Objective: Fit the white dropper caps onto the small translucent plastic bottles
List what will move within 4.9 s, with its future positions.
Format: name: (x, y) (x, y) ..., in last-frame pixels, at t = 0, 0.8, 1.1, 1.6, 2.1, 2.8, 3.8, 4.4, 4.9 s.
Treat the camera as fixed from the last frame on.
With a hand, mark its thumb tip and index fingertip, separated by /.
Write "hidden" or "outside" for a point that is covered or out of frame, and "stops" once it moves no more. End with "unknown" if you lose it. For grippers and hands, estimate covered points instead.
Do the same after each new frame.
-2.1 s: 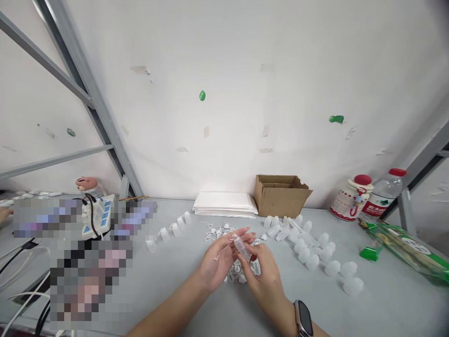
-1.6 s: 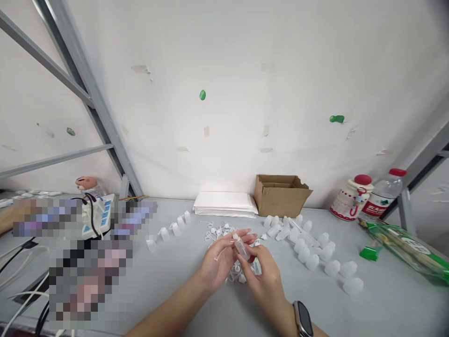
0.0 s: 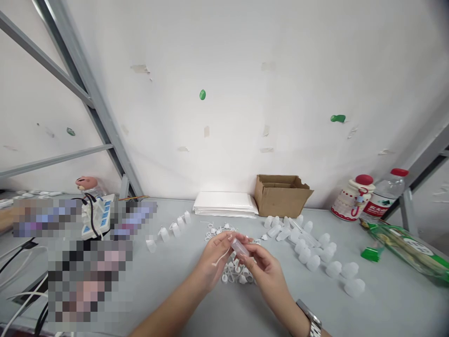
small translucent plastic bottle: (240, 248) (242, 239) (247, 238) (246, 239) (241, 244) (238, 244) (243, 244) (243, 247) (242, 250)
thin white cap tether with ring: (222, 256) (236, 240) (240, 241) (236, 238) (233, 236) (229, 234) (235, 236) (238, 239) (246, 243)
left hand: (234, 234)/(244, 239) (239, 245)/(247, 256) (240, 241)/(246, 254) (237, 239)/(240, 246) (236, 236)/(239, 233) (229, 228)/(234, 229) (235, 236)/(244, 231) (236, 237)/(247, 232) (237, 243)/(248, 239)
right hand: (242, 253)/(239, 251) (249, 245)/(245, 251) (255, 241)/(253, 248) (249, 246)/(247, 239) (243, 250)/(243, 244) (243, 250)/(241, 246) (245, 252)/(245, 246) (243, 253)/(246, 250) (241, 256)/(244, 257)

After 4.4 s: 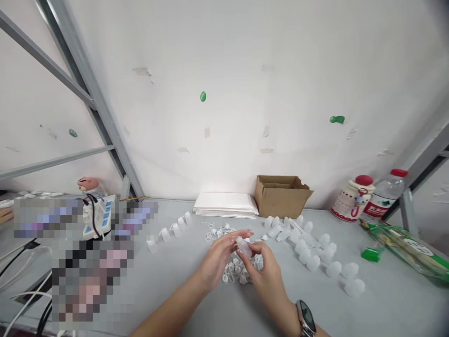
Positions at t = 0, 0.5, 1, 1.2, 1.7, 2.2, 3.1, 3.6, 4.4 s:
thin white cap tether with ring: (239, 239) (246, 243) (242, 239) (242, 240) (249, 245) (249, 245) (247, 239) stops

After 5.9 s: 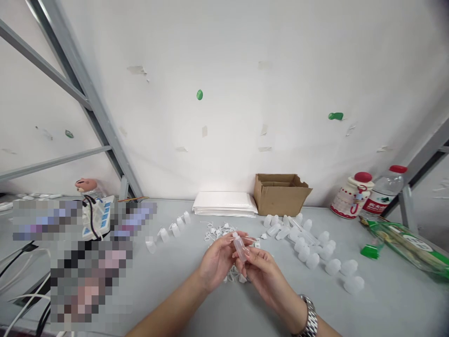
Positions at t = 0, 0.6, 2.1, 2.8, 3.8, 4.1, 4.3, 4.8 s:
small translucent plastic bottle: (240, 249) (239, 246) (240, 251) (239, 246) (241, 243) (255, 231) stops
thin white cap tether with ring: (242, 237) (237, 236) (236, 239) (236, 237) (246, 230) (252, 222) stops
left hand: (232, 237)/(245, 235) (237, 237)/(244, 232) (232, 243)/(242, 240) (230, 230)/(246, 237) (237, 236)/(242, 228) (235, 253)/(238, 247) (237, 272)/(239, 261) (246, 275)/(247, 267)
right hand: (245, 250)/(237, 260) (242, 246)/(236, 253) (244, 248)/(242, 264) (243, 247)/(236, 253) (240, 250)/(239, 242) (253, 238)/(250, 233) stops

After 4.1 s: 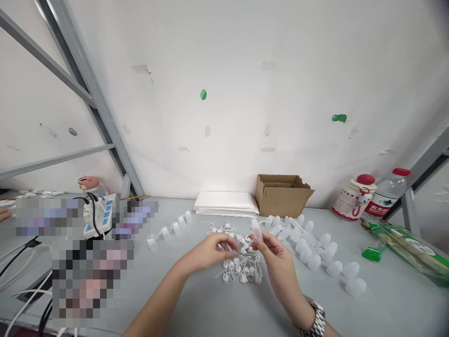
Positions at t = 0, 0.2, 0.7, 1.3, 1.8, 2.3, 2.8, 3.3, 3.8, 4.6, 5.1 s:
small translucent plastic bottle: (257, 231) (259, 230) (257, 231) (239, 245) (238, 247) (238, 248) (239, 245) stops
thin white cap tether with ring: (254, 222) (252, 219) (252, 221) (248, 232) (246, 236) (242, 237) (240, 230) (234, 241) (233, 241) (244, 228) (235, 239)
white dropper cap: hidden hidden (238, 262) (231, 234) (232, 237) (231, 238) (233, 239) stops
left hand: (237, 253)/(240, 247) (238, 272)/(241, 261) (248, 275)/(248, 267) (228, 226)/(227, 227) (230, 229)/(229, 231) (231, 229)/(230, 231) (234, 232)/(230, 227) stops
right hand: (255, 239)/(252, 233) (259, 237)/(255, 231) (256, 238)/(252, 233) (239, 251)/(242, 248) (238, 255)/(240, 252) (240, 254)/(238, 248) (242, 247)/(241, 247) (241, 246)/(241, 249) (244, 242)/(239, 255) (240, 248)/(239, 246) (248, 241)/(241, 261)

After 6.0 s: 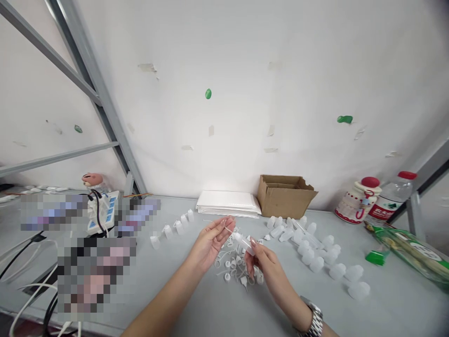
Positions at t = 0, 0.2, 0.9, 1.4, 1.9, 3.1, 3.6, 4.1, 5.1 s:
small translucent plastic bottle: (246, 245) (249, 246) (248, 252) (248, 252) (249, 250) (239, 252) (220, 209) (193, 220) (190, 223)
thin white cap tether with ring: (230, 231) (231, 230) (232, 236) (232, 236) (235, 238) (233, 242) (218, 204) (193, 216) hidden
white dropper cap: (236, 236) (239, 236) (239, 243) (239, 243) (242, 240) (237, 244) (218, 204) (193, 216) (189, 219)
left hand: (225, 222)/(227, 217) (226, 222)/(230, 219) (229, 228)/(232, 224) (229, 228)/(233, 226) (232, 231)/(236, 229) (238, 231)/(245, 233) (224, 248)/(227, 237) (226, 248)/(227, 236) (215, 224)/(216, 215)
right hand: (252, 239)/(247, 262) (254, 242)/(249, 263) (256, 254)/(252, 275) (255, 254)/(251, 271) (251, 254)/(255, 275) (241, 254)/(235, 253) (218, 208)/(219, 208) (192, 223)/(196, 222) (261, 231)/(260, 225)

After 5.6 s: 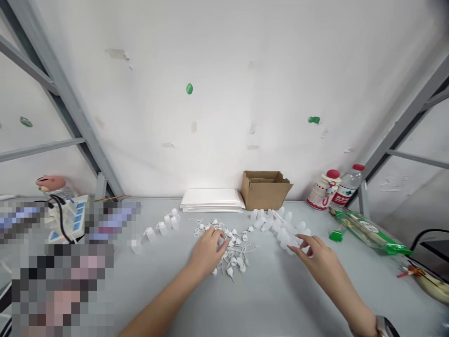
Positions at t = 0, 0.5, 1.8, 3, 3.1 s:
small translucent plastic bottle: (293, 248) (294, 248) (237, 228) (229, 236) (229, 236)
left hand: (227, 240)/(225, 241) (232, 247)/(228, 242) (222, 237)/(226, 236) (223, 227)/(222, 225) (223, 227)/(223, 225)
right hand: (292, 243)/(296, 238) (294, 248)/(295, 246) (235, 229)/(236, 232) (226, 241)/(226, 244) (225, 242)/(225, 243)

